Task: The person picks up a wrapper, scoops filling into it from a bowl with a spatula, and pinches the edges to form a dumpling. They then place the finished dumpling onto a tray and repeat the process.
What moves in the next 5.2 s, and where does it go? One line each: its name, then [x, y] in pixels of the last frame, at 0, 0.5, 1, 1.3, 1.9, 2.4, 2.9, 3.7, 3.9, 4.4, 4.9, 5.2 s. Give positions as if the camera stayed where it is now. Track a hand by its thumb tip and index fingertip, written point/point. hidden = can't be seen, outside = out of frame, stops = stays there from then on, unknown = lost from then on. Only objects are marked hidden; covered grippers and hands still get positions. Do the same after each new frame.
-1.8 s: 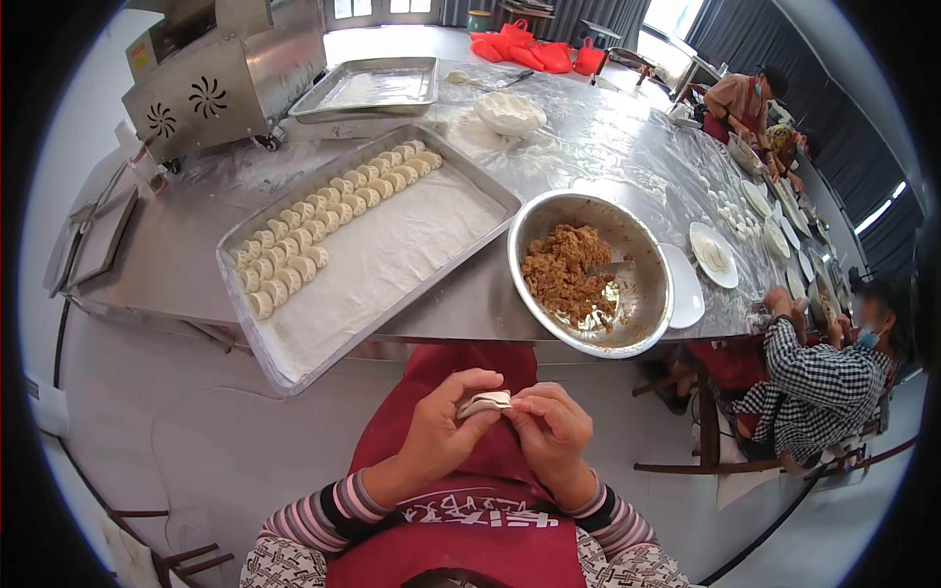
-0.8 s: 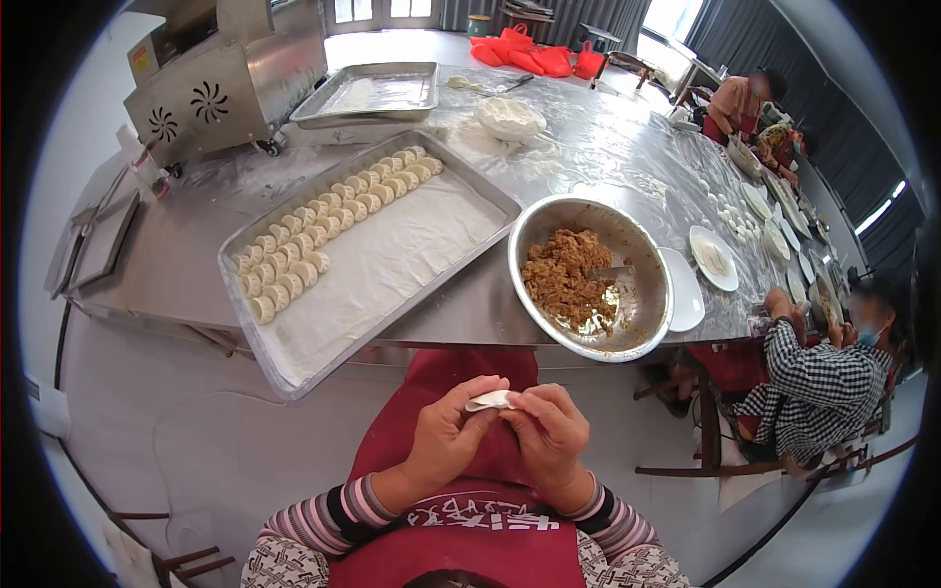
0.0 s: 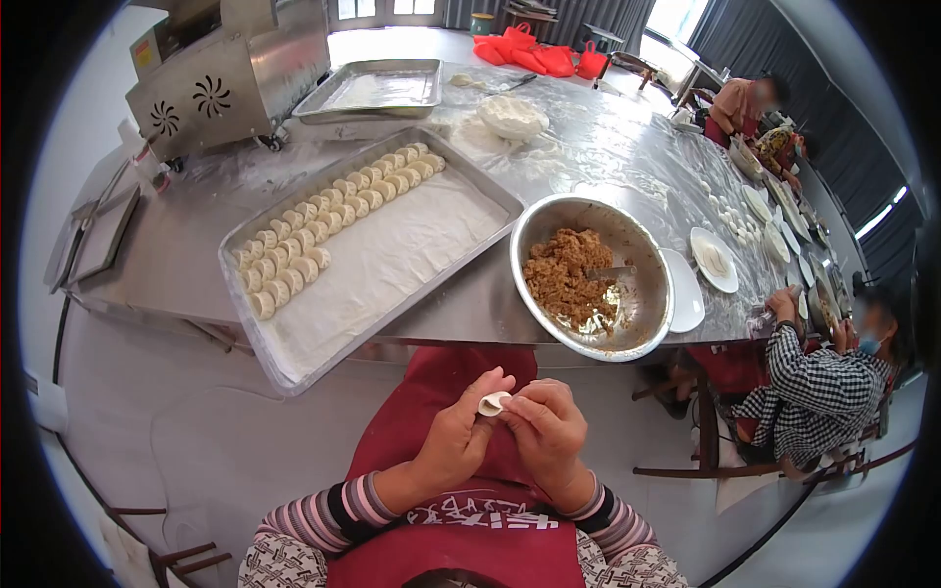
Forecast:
pleated dumpling: [494, 404] [501, 409] [491, 404] [498, 403] [485, 408] [474, 413] [477, 405] [481, 396] [481, 398] [482, 395] hidden hidden
left hand: [489, 417]/[502, 373] [488, 420]/[514, 380] [496, 421]/[488, 365] [497, 420]/[501, 381] [494, 419]/[505, 398] [490, 415]/[495, 387] [490, 414]/[493, 382] [494, 410]/[494, 373] [500, 412]/[498, 373] [484, 406]/[496, 366] [386, 360]/[454, 356] [336, 355]/[398, 351]
right hand: [503, 410]/[515, 400] [507, 415]/[514, 408] [492, 417]/[494, 409] [497, 417]/[503, 402] [470, 426]/[473, 412] [472, 419]/[469, 403] [472, 421]/[470, 398] [484, 406]/[493, 365] [486, 408]/[499, 364] [480, 410]/[488, 371] [441, 411]/[419, 408] [387, 414]/[368, 409]

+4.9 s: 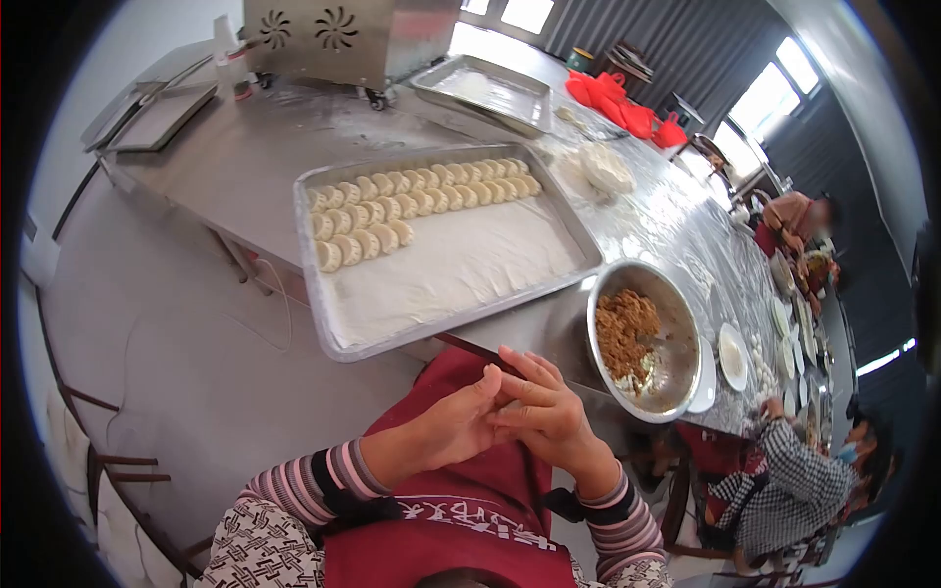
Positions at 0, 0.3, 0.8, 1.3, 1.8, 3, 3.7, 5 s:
pleated dumpling: hidden hidden hidden [432, 218] [414, 227] [425, 229] stops
round dumpling wrapper: hidden hidden hidden hidden hidden [702, 362] [705, 366] [666, 344]
left hand: [490, 362]/[545, 376] [432, 341]/[487, 355] [349, 264]/[393, 275] [375, 275]/[401, 282] [383, 283]/[405, 281] [602, 392]/[607, 389] [598, 386]/[595, 377] [644, 327]/[648, 328]
right hand: [509, 422]/[495, 415] [457, 412]/[441, 402] [392, 325]/[373, 292] [426, 216]/[433, 217] [419, 225]/[428, 227] [706, 424]/[708, 423] [696, 370]/[700, 365] [695, 374]/[709, 358]

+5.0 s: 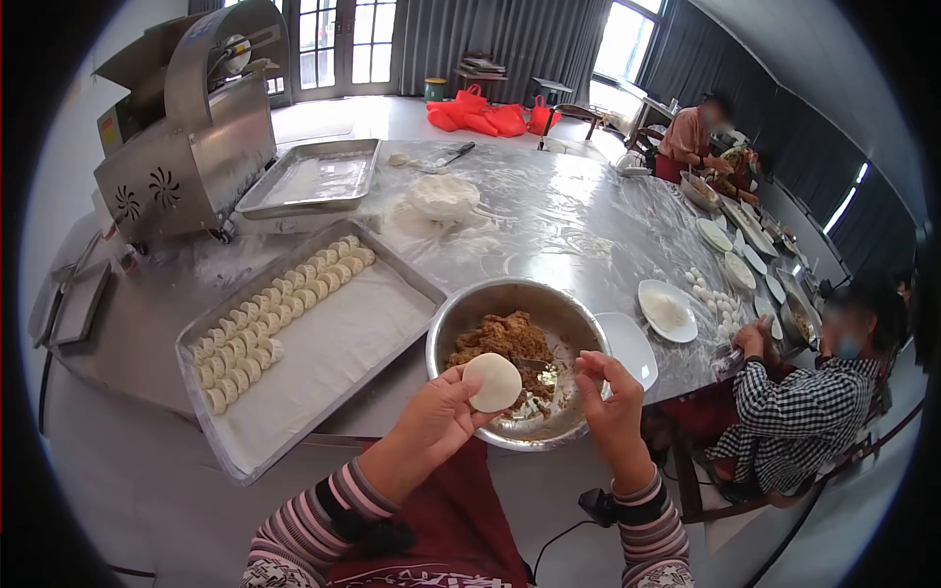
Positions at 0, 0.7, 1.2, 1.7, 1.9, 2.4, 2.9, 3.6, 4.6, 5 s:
round dumpling wrapper: [491, 382] [408, 390] [410, 430] [417, 421] [440, 406] [456, 397] [455, 406] [437, 425] [427, 443] [403, 442]
flat metal spatula: [535, 363] [525, 350] [502, 380] [514, 378] [532, 372] [488, 433] [511, 396] [503, 406] [491, 428] [491, 415]
left hand: [472, 368]/[489, 362] [407, 391]/[410, 377] [408, 423]/[422, 414] [408, 405]/[430, 406] [415, 380]/[450, 383] [427, 371]/[462, 367] [430, 376]/[470, 380] [416, 387]/[468, 402] [410, 404]/[463, 424] [390, 407]/[439, 422]
right hand: [577, 383]/[585, 358] [523, 354]/[523, 344] [504, 384]/[501, 377] [537, 368]/[528, 369] [562, 368]/[549, 366] [516, 478]/[512, 472] [546, 402]/[539, 394] [551, 389]/[537, 388] [534, 410]/[524, 407] [536, 397]/[526, 394]

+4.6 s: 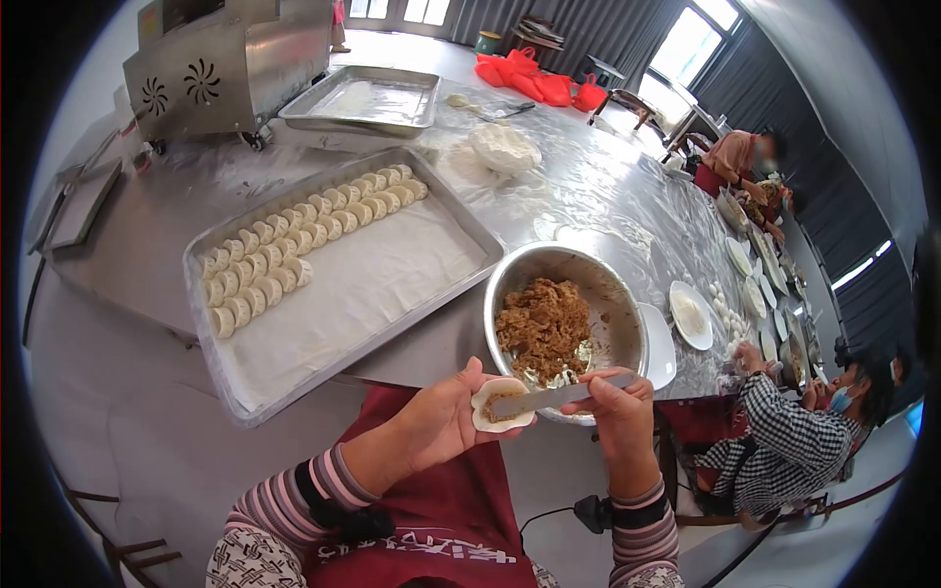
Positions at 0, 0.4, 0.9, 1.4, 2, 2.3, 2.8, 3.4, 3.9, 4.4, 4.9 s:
round dumpling wrapper: [503, 404] [481, 401] [464, 401] [480, 395] [488, 396] [488, 407] [453, 430] [447, 482] [447, 473] [450, 469] [456, 473]
flat metal spatula: [562, 395] [563, 381] [554, 363] [583, 365] [515, 441] [571, 394] [570, 341] hidden hidden hidden hidden
left hand: [475, 358]/[525, 387] [451, 357]/[499, 381] [434, 362]/[477, 381] [452, 362]/[491, 372] [456, 358]/[501, 374] [460, 365]/[504, 387] [424, 388]/[466, 407] [422, 456]/[463, 453] [454, 489]/[462, 441] [460, 480]/[466, 450] [463, 482]/[469, 454]
right hand: [600, 383]/[589, 379] [602, 370]/[592, 365] [574, 365]/[570, 358] [615, 360]/[605, 358] [544, 484]/[543, 474] [607, 388]/[599, 380] [563, 377]/[576, 335] [453, 501]/[456, 499] [458, 488]/[460, 466] [470, 485]/[479, 471] [478, 477]/[486, 469]

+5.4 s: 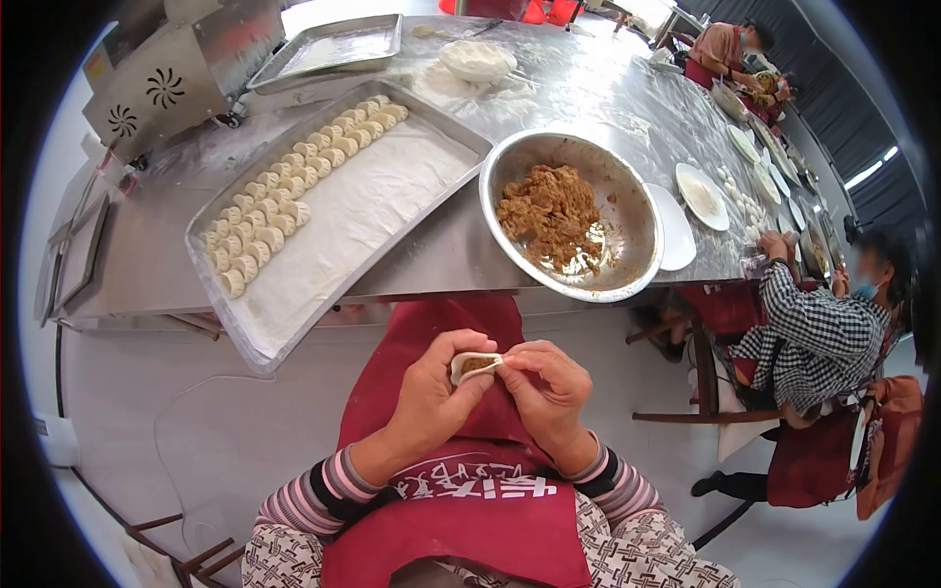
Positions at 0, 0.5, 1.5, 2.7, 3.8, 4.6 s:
left hand: [490, 376]/[494, 349] [476, 366]/[485, 339] [478, 375]/[483, 335] [482, 372]/[486, 326] [486, 372]/[474, 318] [481, 379]/[499, 356]
right hand: [499, 366]/[510, 358] [495, 367]/[505, 352] [492, 366]/[507, 361] [485, 367]/[493, 349] [484, 357]/[490, 351] [462, 377]/[449, 340]

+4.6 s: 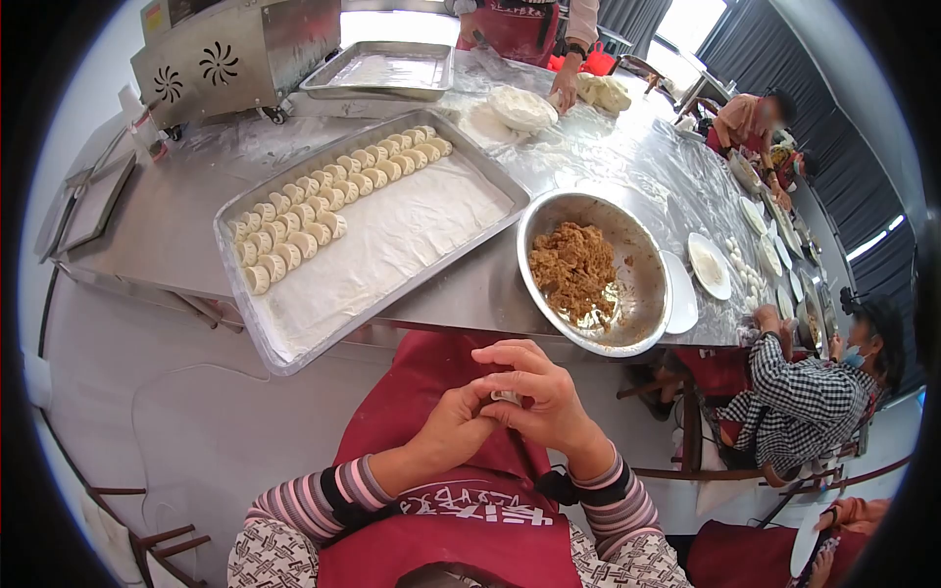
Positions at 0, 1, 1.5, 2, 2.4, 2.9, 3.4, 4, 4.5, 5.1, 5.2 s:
round dumpling wrapper: [504, 397] [494, 395] [497, 390] [485, 395] [495, 385] [492, 381] [489, 385] [477, 392] [459, 395] hidden hidden
left hand: [500, 412]/[520, 393] [504, 402]/[518, 365] [509, 405]/[512, 368] [509, 401]/[509, 368] [509, 395]/[509, 364] [505, 393]/[508, 362] [500, 395]/[516, 362] [451, 350]/[506, 375] [439, 346]/[497, 367] [400, 334]/[468, 339] [384, 328]/[455, 332]
right hand: [489, 408]/[485, 373] [490, 403]/[488, 383] [489, 401]/[491, 387] [484, 403]/[485, 376] [489, 395]/[497, 360] [501, 385]/[506, 355] [494, 393]/[497, 371] [483, 400]/[478, 383] [464, 407]/[457, 390] [438, 399]/[438, 393] [427, 396]/[428, 391]

